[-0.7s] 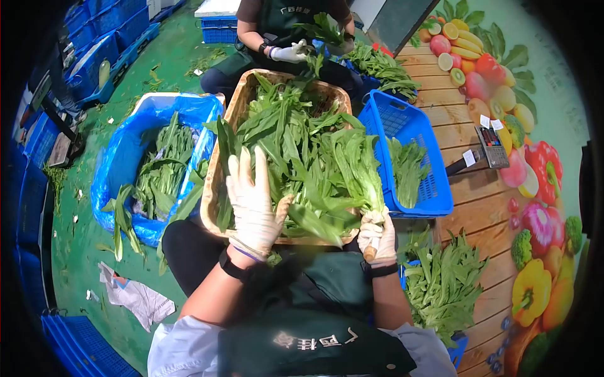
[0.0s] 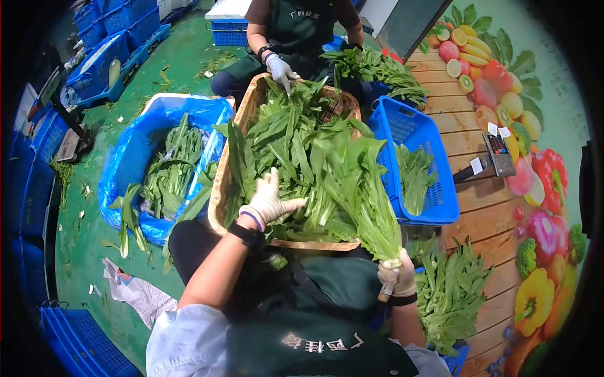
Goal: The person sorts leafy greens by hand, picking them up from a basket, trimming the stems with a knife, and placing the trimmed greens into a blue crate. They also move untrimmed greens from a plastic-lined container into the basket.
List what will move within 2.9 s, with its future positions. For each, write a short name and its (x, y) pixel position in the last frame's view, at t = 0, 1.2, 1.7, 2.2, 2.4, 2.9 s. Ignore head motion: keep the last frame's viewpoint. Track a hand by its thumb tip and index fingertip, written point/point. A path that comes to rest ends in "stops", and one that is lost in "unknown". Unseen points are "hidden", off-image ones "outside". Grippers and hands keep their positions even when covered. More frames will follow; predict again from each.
bunch of long green lettuce leaves: (363, 198) (437, 183) (416, 177) (410, 181) (410, 181) (420, 169)
small curved knife with wooden handle: (387, 286) (484, 228) hidden hidden hidden hidden
left hand: (295, 200)/(281, 174) (297, 214)/(297, 185) (289, 228)/(290, 211) (291, 227)/(289, 216) (294, 224)/(292, 215) (294, 223)/(294, 215)
right hand: (404, 247)/(387, 262) (477, 221)/(471, 217) (420, 192)/(421, 194) (385, 164)/(380, 173) (378, 166)/(372, 174) (420, 165)/(415, 163)

